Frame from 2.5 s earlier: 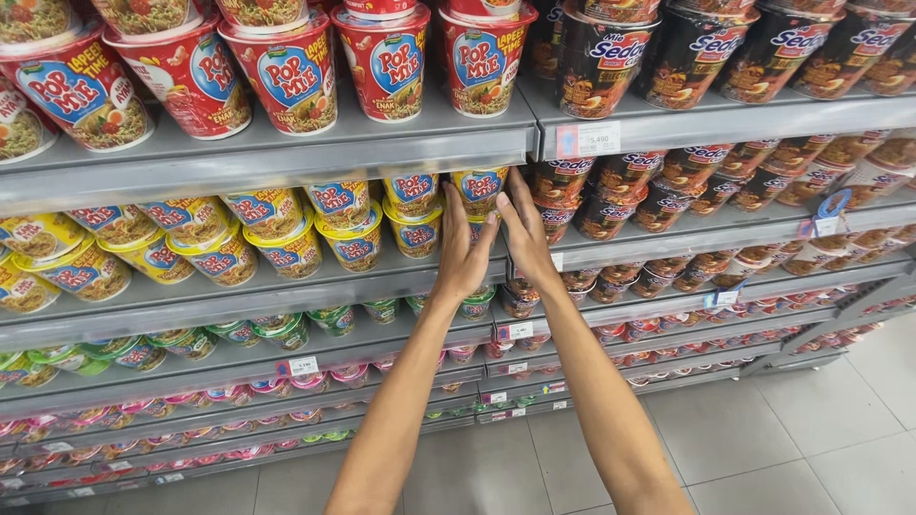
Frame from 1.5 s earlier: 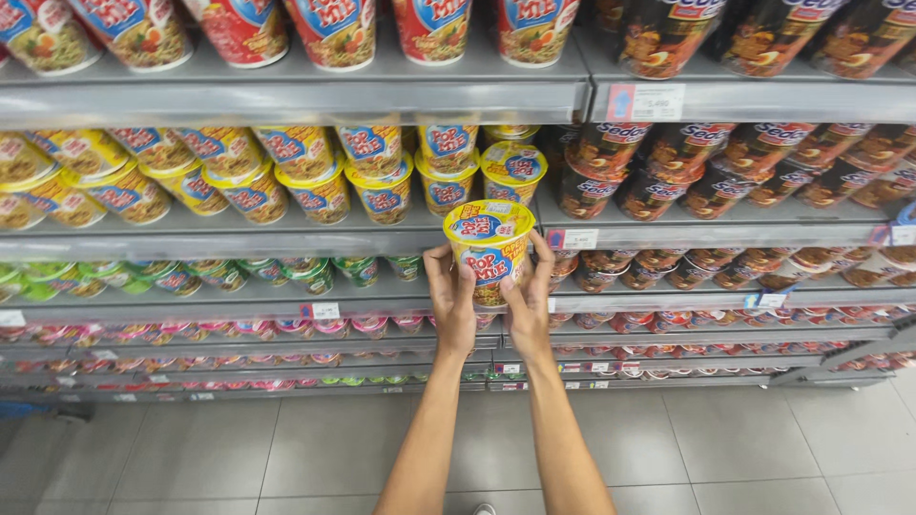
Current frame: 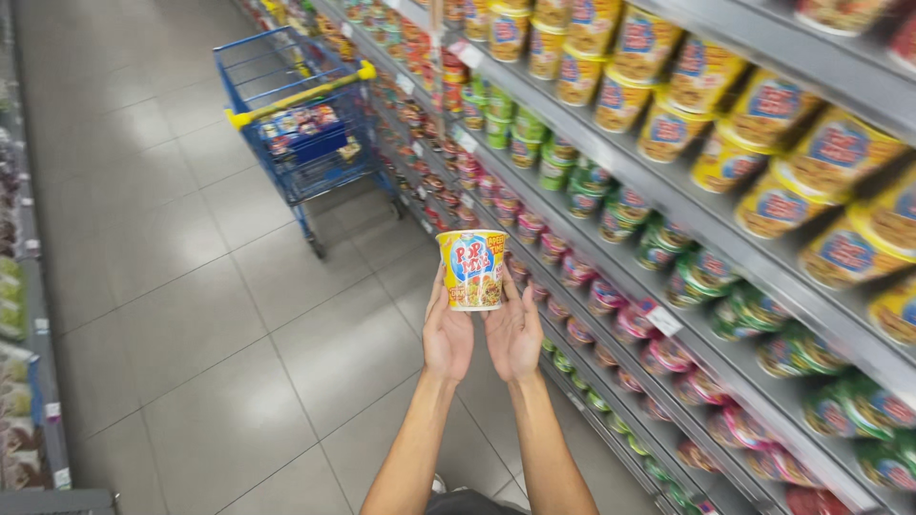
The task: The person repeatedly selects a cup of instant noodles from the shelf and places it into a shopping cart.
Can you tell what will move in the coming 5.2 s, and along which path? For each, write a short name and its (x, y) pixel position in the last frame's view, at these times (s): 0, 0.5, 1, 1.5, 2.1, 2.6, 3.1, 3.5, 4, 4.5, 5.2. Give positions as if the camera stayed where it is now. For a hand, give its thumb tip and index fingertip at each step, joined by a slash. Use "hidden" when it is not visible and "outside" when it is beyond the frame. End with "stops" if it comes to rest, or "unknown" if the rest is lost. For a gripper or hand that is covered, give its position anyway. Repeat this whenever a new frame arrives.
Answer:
yellow Pop Mie noodle cup: (472, 269) (357, 261) (281, 232) (231, 161) (175, 128) (101, 92) (108, 62) (134, 28) (192, 12) (248, 16) (305, 97)
left hand: (448, 288)/(447, 258) (341, 286)/(340, 261) (271, 256)/(266, 240) (219, 180)/(212, 171) (169, 148)/(163, 145) (93, 107)/(90, 106) (102, 76)/(102, 76) (129, 42)/(135, 43) (196, 42)/(200, 36) (254, 55)/(263, 41) (302, 115)/(312, 115)
right hand: (529, 287)/(496, 258) (412, 266)/(386, 248) (334, 226)/(313, 220) (276, 158)/(261, 161) (217, 123)/(206, 129) (140, 91)/(135, 96) (149, 67)/(147, 73) (175, 38)/(176, 44) (224, 29)/(228, 38) (268, 30)/(275, 49) (319, 111)/(321, 127)

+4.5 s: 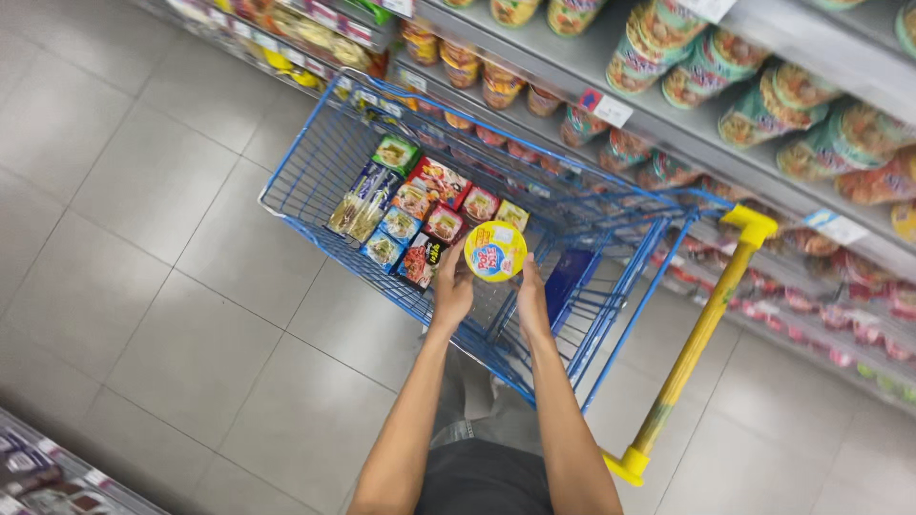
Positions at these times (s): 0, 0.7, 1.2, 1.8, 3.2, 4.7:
yellow Pop Mie noodle cup: (495, 253) (487, 232) (479, 230) (474, 221) (471, 200) hidden
left hand: (471, 273)/(469, 236) (472, 247)/(477, 233) (468, 249)/(473, 234) (467, 241)/(466, 227) (535, 200)/(558, 181) outside
right hand: (528, 250)/(512, 249) (508, 237)/(502, 247) (495, 232)/(488, 243) (491, 226)/(487, 234) (606, 227)/(582, 209) outside

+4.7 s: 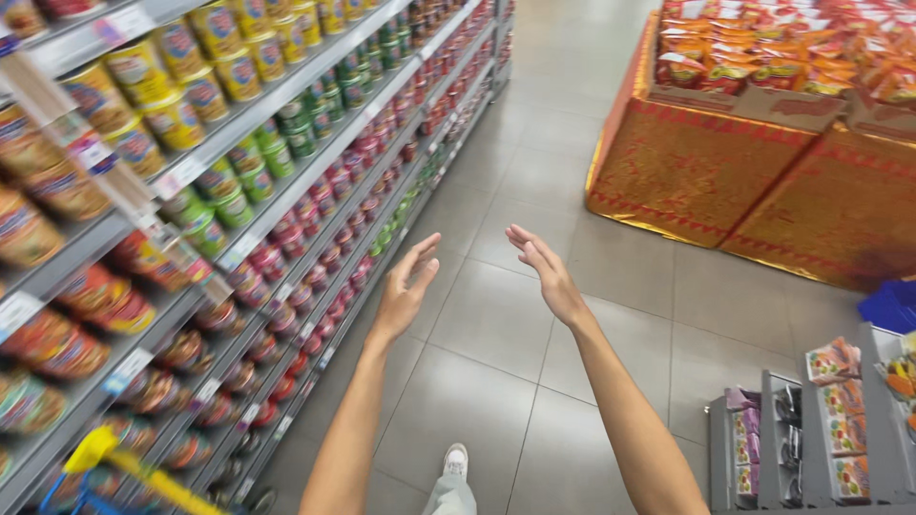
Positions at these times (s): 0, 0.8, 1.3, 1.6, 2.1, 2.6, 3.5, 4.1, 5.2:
yellow Pop Mie noodle cup: hidden outside outside outside outside outside outside outside (407, 32)
left hand: (436, 260)/(439, 235) (487, 148)/(480, 106) (510, 110)/(503, 72) (521, 74)/(511, 44) (503, 47)/(490, 18) (458, 16)/outside outside outside (411, 28)/(396, 33)
right hand: (529, 245)/(512, 225) (519, 150)/(541, 109) (535, 105)/(558, 64) (544, 73)/(560, 35) (524, 35)/(533, 3) outside outside outside (420, 14)/(403, 17)

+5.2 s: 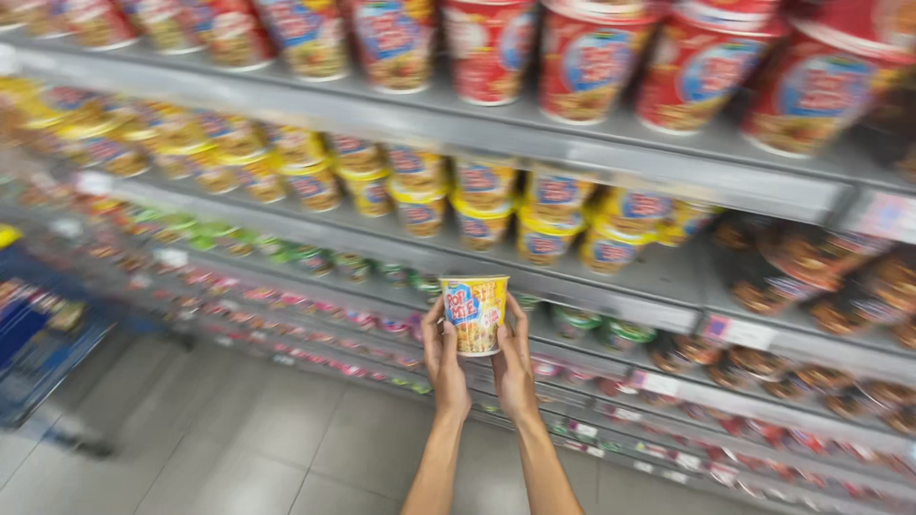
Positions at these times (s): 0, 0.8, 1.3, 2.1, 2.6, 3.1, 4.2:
yellow Pop Mie noodle cup: (474, 315) (153, 403) outside outside outside outside outside
left hand: (447, 319)/(442, 296) (114, 438)/(105, 409) outside outside outside outside outside
right hand: (501, 327)/(505, 295) (195, 394)/(180, 368) (25, 459)/(6, 448) outside outside outside outside

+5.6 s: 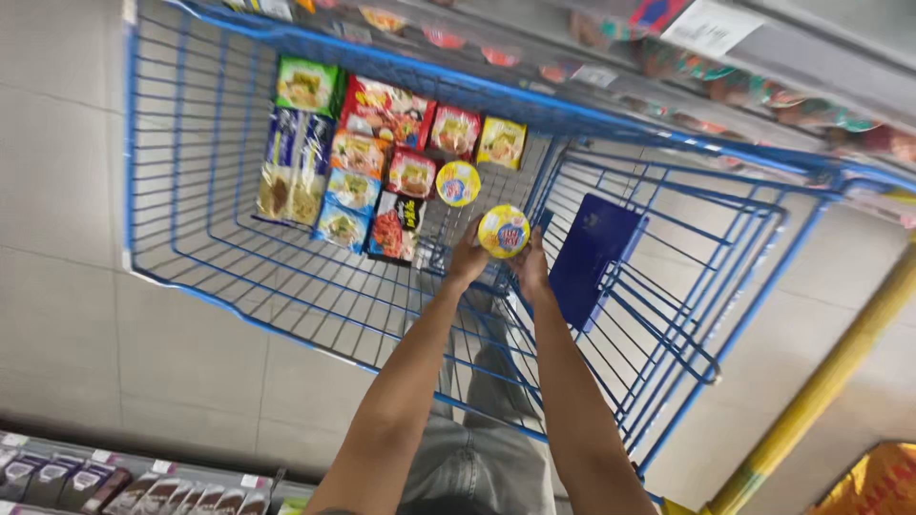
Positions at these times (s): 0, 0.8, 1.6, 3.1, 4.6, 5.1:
yellow Pop Mie noodle cup: (504, 233) (499, 204) (489, 199) hidden hidden hidden
left hand: (492, 242)/(485, 212) (500, 237)/(483, 200) (488, 230)/(471, 208) outside outside outside
right hand: (538, 225)/(520, 228) (529, 184)/(512, 184) (516, 180)/(511, 180) outside outside outside

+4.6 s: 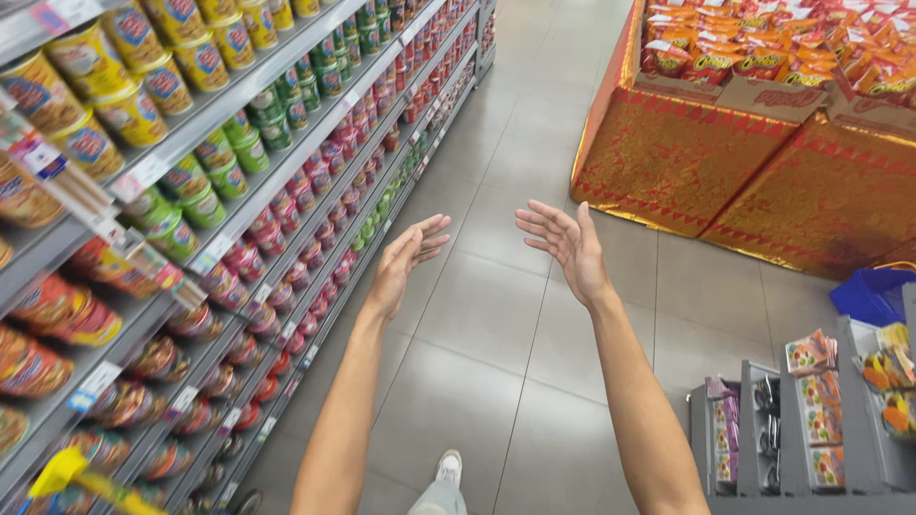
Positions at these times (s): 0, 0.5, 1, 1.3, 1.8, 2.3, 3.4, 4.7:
left hand: (418, 229)/(441, 216) (436, 128)/(452, 121) (464, 77)/(475, 73) (472, 46)/(479, 40) (456, 17)/(456, 10) outside outside outside
right hand: (589, 203)/(527, 201) (570, 104)/(522, 111) (577, 52)/(535, 65) (573, 21)/(534, 37) outside/(502, 9) outside outside outside

